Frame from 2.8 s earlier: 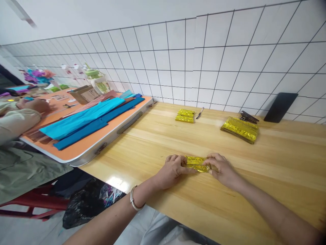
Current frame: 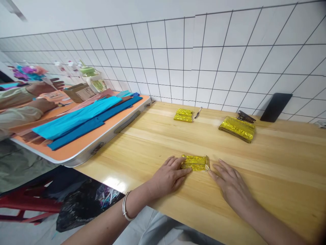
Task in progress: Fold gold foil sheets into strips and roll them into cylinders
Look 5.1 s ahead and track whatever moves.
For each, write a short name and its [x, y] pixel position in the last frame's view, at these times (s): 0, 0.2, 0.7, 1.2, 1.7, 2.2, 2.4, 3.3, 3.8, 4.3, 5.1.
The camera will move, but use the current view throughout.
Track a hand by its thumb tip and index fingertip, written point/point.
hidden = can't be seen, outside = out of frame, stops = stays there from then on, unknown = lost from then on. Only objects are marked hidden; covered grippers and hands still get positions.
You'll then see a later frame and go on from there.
left hand: [184, 177]/[193, 170] [181, 178]/[190, 170] [176, 178]/[185, 170] [181, 170]/[181, 167] [182, 169]/[181, 170] [183, 171]/[182, 172] [183, 171]/[181, 171] [181, 169]/[181, 171] [181, 169]/[178, 169] [182, 168]/[179, 168] [183, 174]/[187, 171]

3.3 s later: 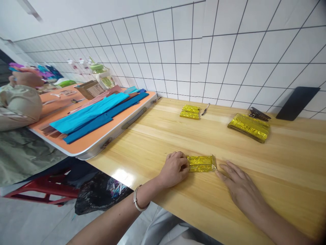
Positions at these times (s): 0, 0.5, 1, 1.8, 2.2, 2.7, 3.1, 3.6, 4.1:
folded gold foil sheet: [201, 163] [201, 163] [202, 163] [203, 163] [205, 167] [204, 169] stops
left hand: [187, 168]/[187, 170] [188, 168]/[184, 167] [188, 167]/[185, 167] [190, 173]/[193, 170] [188, 173]/[193, 172] [188, 174]/[194, 174] [190, 173]/[193, 170] [192, 176]/[198, 172] [191, 177]/[196, 172]

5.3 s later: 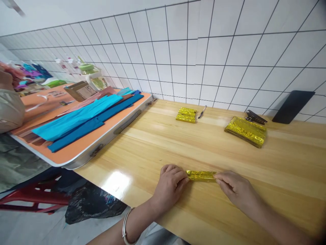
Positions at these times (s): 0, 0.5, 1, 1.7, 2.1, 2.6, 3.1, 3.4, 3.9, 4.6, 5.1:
folded gold foil sheet: [201, 176] [201, 175] [201, 175] [201, 174] [201, 173] [201, 173] [202, 172] stops
left hand: [188, 178]/[189, 181] [189, 175]/[190, 179] [188, 174]/[188, 178] [188, 170]/[185, 175] [188, 168]/[185, 172] [189, 165]/[185, 167] [189, 166]/[186, 167] [188, 166]/[186, 167] [187, 167]/[187, 169] [187, 165]/[187, 167] [186, 165]/[189, 167]
right hand: [220, 181]/[214, 178] [220, 179]/[214, 177] [220, 177]/[214, 177] [218, 174]/[214, 175] [218, 173]/[214, 174] [218, 173]/[214, 175] [218, 172]/[213, 170] [217, 171]/[214, 171] [218, 172]/[216, 170] [219, 174]/[218, 175] [221, 178]/[220, 183]

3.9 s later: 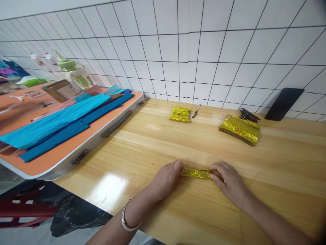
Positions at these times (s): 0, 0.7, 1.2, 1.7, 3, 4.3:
folded gold foil sheet: [197, 174] [198, 171] [198, 174] [198, 173] [198, 177] [202, 182]
left hand: [181, 171]/[181, 173] [181, 168]/[181, 171] [180, 169]/[182, 171] [180, 168]/[182, 168] [195, 177]/[199, 173] [201, 183]/[206, 181]
right hand: [213, 174]/[212, 172] [215, 177]/[214, 177] [216, 181]/[216, 186] [218, 182]/[216, 186] [214, 183]/[213, 188] [214, 180]/[211, 183]

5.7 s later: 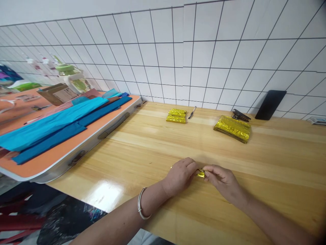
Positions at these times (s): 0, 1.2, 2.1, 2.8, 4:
folded gold foil sheet: [194, 171] [195, 168] [197, 172] [198, 171] [197, 164]
left hand: [197, 171]/[199, 170] [197, 168]/[198, 171] [197, 172]/[198, 174] [198, 173]/[195, 170] [186, 157]/[185, 160]
right hand: [208, 173]/[203, 174] [205, 175]/[207, 174] [202, 176]/[210, 184] [209, 172]/[205, 175] [212, 166]/[214, 172]

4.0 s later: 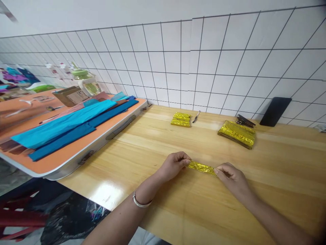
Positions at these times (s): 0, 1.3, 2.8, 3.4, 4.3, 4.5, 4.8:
folded gold foil sheet: [202, 168] [201, 173] [204, 181] [211, 181] [219, 183] [218, 183] [215, 179]
left hand: [191, 161]/[190, 164] [195, 179]/[201, 178] [186, 198]/[194, 179] [184, 195]/[192, 176] [205, 206]/[211, 182] [206, 206]/[212, 182] [205, 203]/[208, 179]
right hand: [217, 171]/[218, 177] [220, 188]/[199, 174] [211, 205]/[209, 188] [224, 209]/[220, 191] [235, 209]/[227, 193] [235, 211]/[228, 194] [229, 202]/[224, 187]

